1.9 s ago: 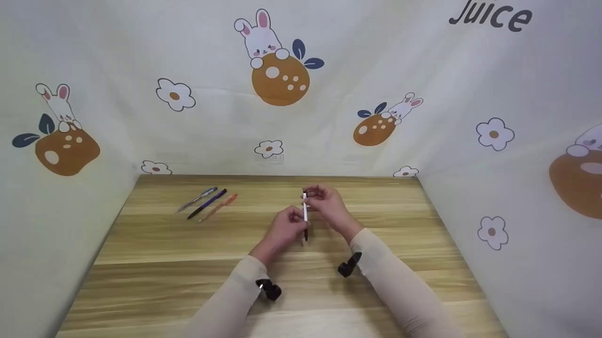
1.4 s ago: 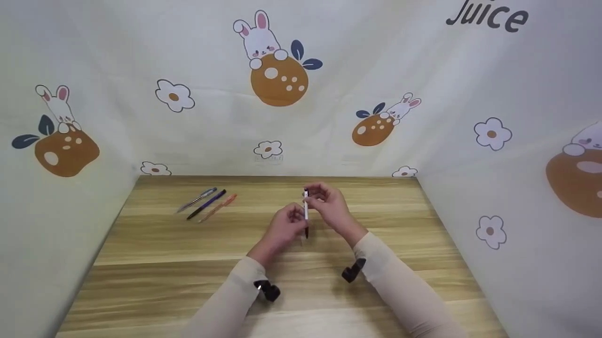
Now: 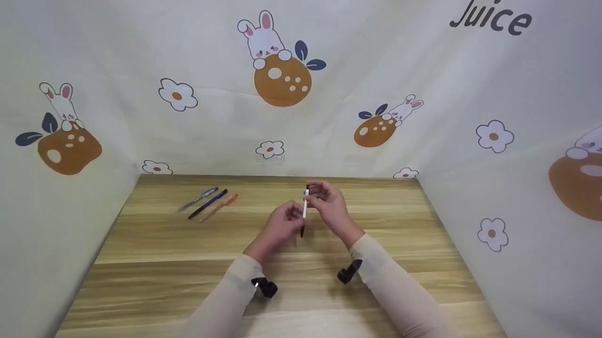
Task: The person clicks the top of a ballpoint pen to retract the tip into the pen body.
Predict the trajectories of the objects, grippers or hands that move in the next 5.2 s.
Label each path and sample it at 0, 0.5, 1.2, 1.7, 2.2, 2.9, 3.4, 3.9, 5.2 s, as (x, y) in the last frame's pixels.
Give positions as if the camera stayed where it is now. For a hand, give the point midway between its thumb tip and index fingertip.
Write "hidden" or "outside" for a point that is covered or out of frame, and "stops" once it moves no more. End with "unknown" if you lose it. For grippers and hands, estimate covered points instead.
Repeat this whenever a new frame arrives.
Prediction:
white pen with black grip: (305, 211) (286, 208) (264, 205) (251, 205) (242, 204) (236, 207) (236, 208) stops
left hand: (301, 221) (280, 218) (259, 214) (246, 212) (234, 212) (231, 215) (229, 215) (227, 216) (290, 222)
right hand: (301, 193) (290, 194) (272, 195) (260, 196) (252, 197) (247, 200) (246, 201) (251, 200) (314, 219)

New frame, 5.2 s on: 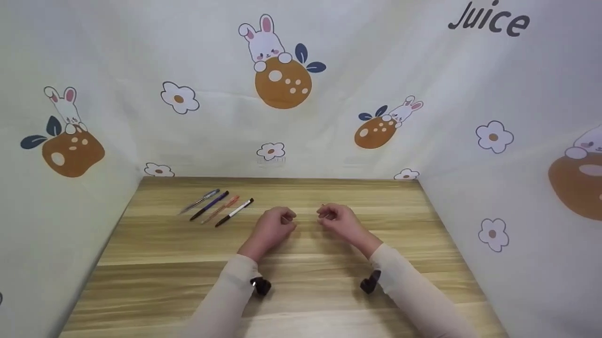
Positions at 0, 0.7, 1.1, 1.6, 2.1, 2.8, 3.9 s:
slim clear and white pen: hidden (339, 220) (338, 220) (338, 220) (337, 220) (334, 214) (316, 213)
left hand: (291, 224) (317, 231) (317, 231) (316, 232) (315, 231) (311, 225) (304, 210)
right hand: (315, 220) (338, 225) (340, 224) (337, 224) (335, 225) (333, 220) (319, 222)

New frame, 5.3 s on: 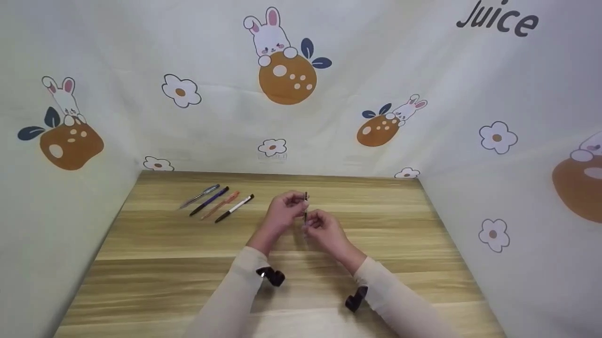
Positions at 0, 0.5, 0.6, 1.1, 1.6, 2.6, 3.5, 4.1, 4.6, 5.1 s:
slim clear and white pen: (306, 213) (303, 212) (304, 212) (303, 210) (304, 210) (304, 209) (304, 209) (305, 208) (301, 207) (294, 205)
left hand: (304, 204) (303, 202) (303, 200) (303, 197) (305, 197) (304, 196) (305, 196) (298, 194) (272, 189) (254, 193)
right hand: (301, 228) (298, 226) (298, 226) (297, 225) (298, 224) (297, 224) (298, 224) (300, 221) (300, 216) (294, 212)

